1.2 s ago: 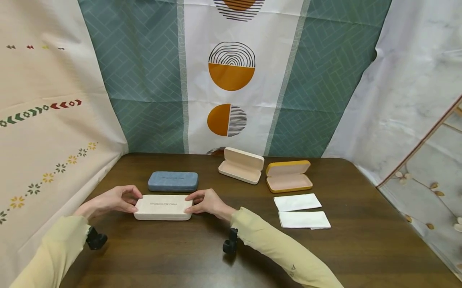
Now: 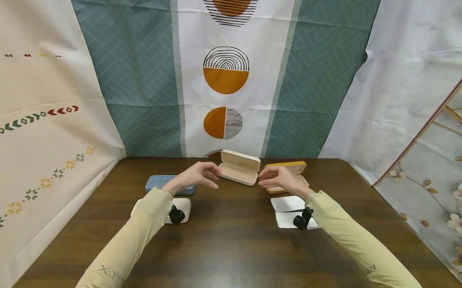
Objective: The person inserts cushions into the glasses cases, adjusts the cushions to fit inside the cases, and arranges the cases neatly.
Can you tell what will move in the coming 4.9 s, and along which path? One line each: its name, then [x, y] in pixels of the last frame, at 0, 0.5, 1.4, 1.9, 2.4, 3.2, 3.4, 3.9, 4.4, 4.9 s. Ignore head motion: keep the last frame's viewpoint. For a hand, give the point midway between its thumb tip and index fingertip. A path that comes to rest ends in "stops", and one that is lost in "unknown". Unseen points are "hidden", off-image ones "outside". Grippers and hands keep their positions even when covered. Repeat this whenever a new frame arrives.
white folded cushion cloth: [290, 220] [290, 220] [304, 214] [303, 213] [303, 212] [293, 200] [284, 194] [263, 181] [242, 166] [234, 165]
left hand: [216, 181] [262, 202] [276, 214] [277, 217] [279, 213] [272, 200] [263, 193] [242, 180] [223, 163] [218, 161]
right hand: [259, 181] [298, 197] [317, 214] [318, 216] [317, 213] [312, 201] [304, 195] [282, 182] [260, 173] [249, 171]

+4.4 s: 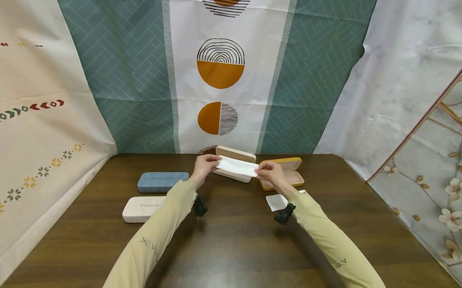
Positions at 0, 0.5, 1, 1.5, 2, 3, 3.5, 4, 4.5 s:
cream hinged glasses case: [234, 163] [234, 163] [234, 163] [234, 163] [233, 163] [226, 165] stops
white folded cushion cloth: [238, 166] [230, 166] [230, 167] [230, 168] [230, 169] [227, 172] stops
left hand: [218, 160] [212, 158] [214, 161] [214, 163] [212, 163] [208, 170] [207, 162] [207, 153] [208, 154]
right hand: [255, 170] [244, 168] [244, 171] [244, 170] [244, 169] [240, 166] [243, 159] stops

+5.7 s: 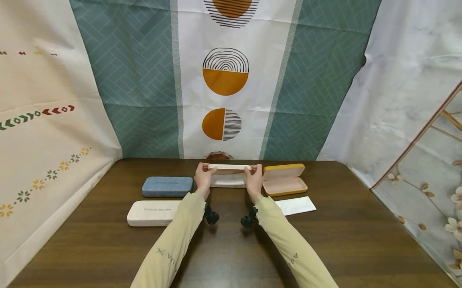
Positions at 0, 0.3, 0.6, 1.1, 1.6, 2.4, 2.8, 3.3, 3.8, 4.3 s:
cream hinged glasses case: [229, 175] [229, 176] [229, 176] [229, 177] [230, 178] [229, 178] [229, 176] [229, 178] [228, 180] [228, 185]
left hand: [211, 166] [211, 168] [211, 167] [211, 168] [211, 170] [210, 171] [210, 173] [211, 176] [209, 181] [206, 184]
right hand: [246, 168] [246, 169] [246, 168] [246, 169] [246, 171] [245, 172] [244, 175] [243, 177] [244, 181] [244, 185]

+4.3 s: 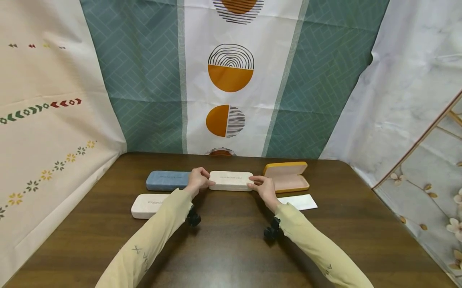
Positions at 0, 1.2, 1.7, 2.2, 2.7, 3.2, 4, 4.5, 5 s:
white folded cushion cloth: [297, 202] [297, 202] [297, 202] [297, 202] [293, 203] [293, 203] [292, 193] [287, 185] [288, 180]
left hand: [209, 180] [212, 171] [251, 179] [271, 197] [271, 201] [273, 205] [270, 191] [268, 186] [271, 182]
right hand: [247, 181] [259, 177] [284, 177] [307, 190] [308, 196] [307, 200] [309, 189] [303, 183] [303, 177]

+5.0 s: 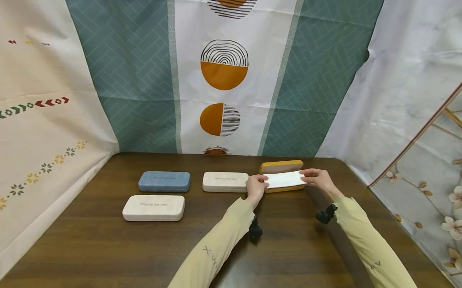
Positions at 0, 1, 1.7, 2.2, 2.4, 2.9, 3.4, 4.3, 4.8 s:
left hand: [267, 182] [266, 183] [265, 178] [265, 169] [266, 169] [266, 169] [264, 167] [266, 172] [267, 175]
right hand: [299, 176] [296, 177] [300, 169] [300, 162] [299, 163] [300, 167] [301, 168] [301, 172] [302, 174]

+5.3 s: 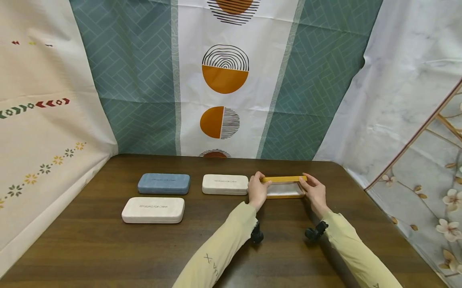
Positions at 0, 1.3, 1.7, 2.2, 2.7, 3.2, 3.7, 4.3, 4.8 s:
yellow glasses case: [284, 186] [283, 188] [282, 186] [284, 188] [287, 193] [289, 197] [280, 202] [262, 205] [245, 206]
left hand: [267, 180] [267, 181] [266, 184] [267, 188] [270, 194] [270, 200] [261, 204] [241, 207] [221, 207]
right hand: [300, 177] [300, 181] [299, 185] [300, 188] [304, 190] [304, 195] [298, 199] [281, 203] [264, 204]

